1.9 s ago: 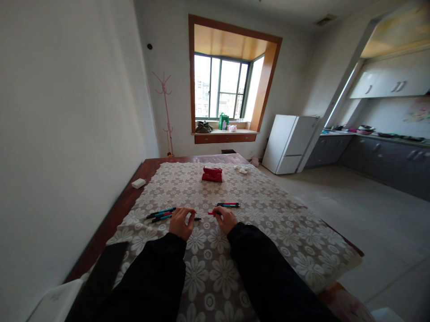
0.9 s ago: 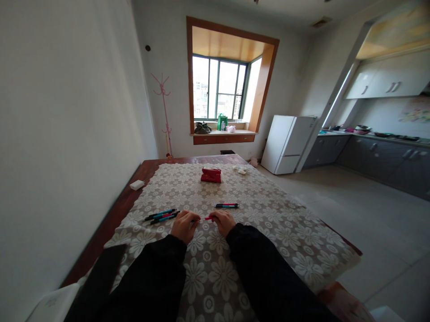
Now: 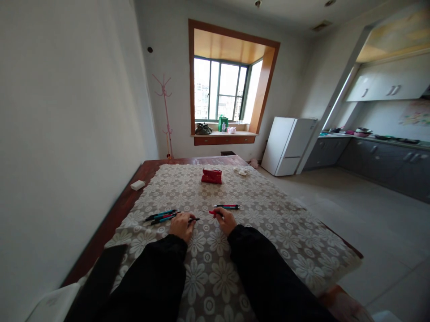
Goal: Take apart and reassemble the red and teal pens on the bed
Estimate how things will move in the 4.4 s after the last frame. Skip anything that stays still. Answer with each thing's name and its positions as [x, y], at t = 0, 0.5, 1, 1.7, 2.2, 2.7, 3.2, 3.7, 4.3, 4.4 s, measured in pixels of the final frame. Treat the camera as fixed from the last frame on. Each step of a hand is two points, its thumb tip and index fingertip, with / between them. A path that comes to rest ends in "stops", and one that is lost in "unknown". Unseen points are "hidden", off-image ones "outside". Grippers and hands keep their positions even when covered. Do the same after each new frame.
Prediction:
red pen: [215, 214] [216, 213] [215, 214] [206, 220] [206, 222] [206, 222] [205, 224] [206, 221] [205, 216] [206, 216]
left hand: [194, 221]/[195, 219] [192, 217]/[194, 214] [193, 218]/[195, 214] [198, 222]/[200, 220] [199, 223]/[200, 222] [200, 223]/[201, 223] [203, 226]/[204, 225] [202, 222]/[202, 224] [199, 219]/[199, 221] [199, 219]/[199, 220]
right hand: [217, 215]/[213, 213] [219, 215]/[214, 213] [218, 216]/[214, 214] [214, 221]/[209, 220] [210, 222]/[209, 223] [208, 225]/[208, 222] [208, 227]/[208, 224] [210, 225]/[209, 219] [214, 215]/[213, 214] [214, 215]/[213, 212]

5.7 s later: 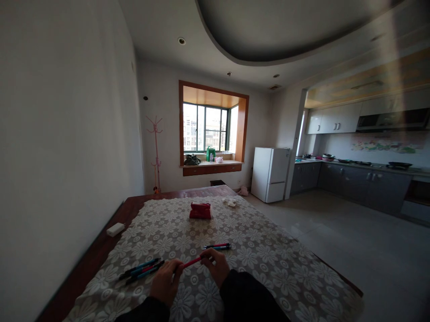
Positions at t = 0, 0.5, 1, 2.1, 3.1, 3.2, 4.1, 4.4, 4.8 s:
red pen: [191, 262] [189, 266] [193, 265] [192, 266] [192, 261] [192, 261] [196, 269] stops
left hand: [183, 266]/[183, 269] [182, 265]/[183, 274] [184, 267]/[184, 272] [187, 269]/[188, 271] [184, 267]/[185, 275] [184, 267]/[184, 276] [188, 275]/[187, 277] stops
right hand: [203, 260]/[200, 258] [202, 261]/[201, 262] [202, 260]/[204, 266] [199, 269]/[197, 266] [200, 265]/[200, 262] [200, 265]/[199, 261] [203, 259]/[210, 272] [205, 255]/[210, 268] [206, 262]/[209, 269]

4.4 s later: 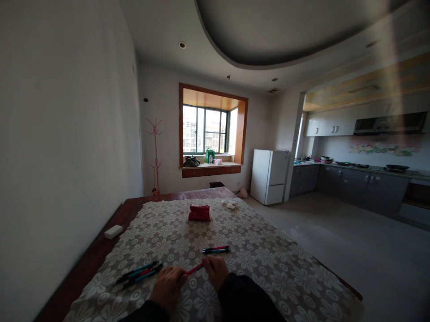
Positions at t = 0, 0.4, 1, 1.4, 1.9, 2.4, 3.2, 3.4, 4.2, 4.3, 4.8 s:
red pen: [195, 269] [196, 273] [195, 265] [220, 251] [217, 253] stops
teal pen: [138, 274] [138, 274] [138, 274] [138, 274] [133, 278] [154, 274] [191, 267] stops
left hand: [186, 275]/[187, 278] [187, 276]/[187, 280] [183, 274]/[184, 271] [162, 278]/[169, 264] [156, 281]/[165, 268] [184, 281]/[193, 281] [177, 272]/[176, 267] [178, 271]/[175, 265] [181, 273]/[181, 270] [182, 274]/[183, 270] [182, 274]/[183, 264]
right hand: [203, 258]/[209, 272] [205, 265]/[208, 273] [207, 254]/[209, 254] [231, 249]/[230, 249] [227, 248]/[226, 248] [211, 260]/[209, 260] [204, 270]/[202, 267] [204, 271]/[200, 266] [204, 276]/[200, 273] [204, 276]/[200, 273] [204, 271]/[200, 270]

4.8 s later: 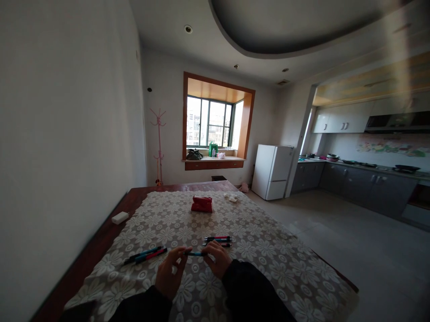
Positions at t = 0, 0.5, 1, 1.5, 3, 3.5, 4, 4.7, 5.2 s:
teal pen: [196, 254] [191, 256] [194, 256] [195, 266] [200, 252] [200, 255] stops
left hand: [185, 258]/[187, 249] [184, 258]/[187, 254] [190, 261]/[197, 256] [191, 266]/[196, 264] [188, 257]/[189, 255] [189, 260]/[188, 260] stops
right hand: [206, 257]/[202, 256] [200, 265]/[198, 258] [202, 260]/[198, 259] [200, 268]/[200, 268] [211, 240]/[217, 254] [210, 240]/[218, 254] [207, 246]/[214, 261] stops

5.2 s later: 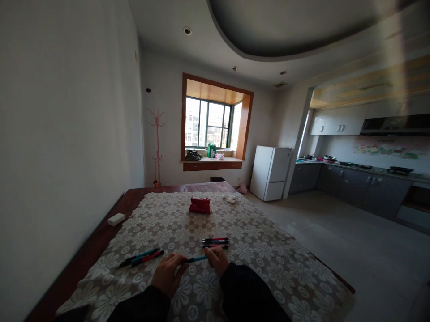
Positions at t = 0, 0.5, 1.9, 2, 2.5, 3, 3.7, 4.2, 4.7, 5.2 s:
teal pen: [197, 259] [197, 260] [193, 262] [193, 261] [195, 260] [201, 259] [199, 265] [199, 265] [203, 259] [206, 259]
right hand: [206, 247]/[210, 263] [205, 249]/[211, 264] [198, 257]/[205, 265] [198, 259]/[203, 263] [201, 263]/[199, 260] [203, 262]/[200, 259] [200, 268]/[197, 266] [200, 267]/[196, 266] [202, 263]/[200, 257] [205, 259]/[204, 259]

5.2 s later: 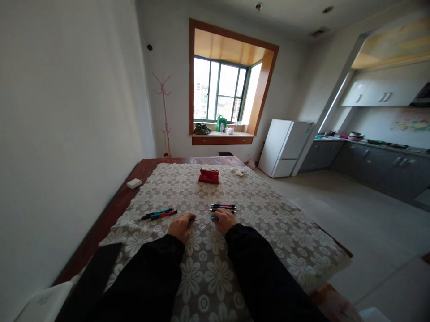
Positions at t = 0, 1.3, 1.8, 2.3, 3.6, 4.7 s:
teal pen: [214, 219] [213, 223] [211, 224] [210, 225] [205, 228] [203, 229]
black grip section of teal pen: [192, 219] [194, 223] [196, 224] [195, 225] [196, 228] [196, 224]
left hand: [191, 221]/[195, 219] [190, 226]/[197, 222] [193, 225]/[201, 223] [194, 232]/[201, 222] [199, 232]/[203, 224] [188, 228]/[197, 224]
right hand: [214, 219]/[212, 219] [212, 222]/[210, 222] [211, 225]/[208, 222] [213, 226]/[209, 224] [209, 229]/[207, 227] [208, 229]/[205, 227]

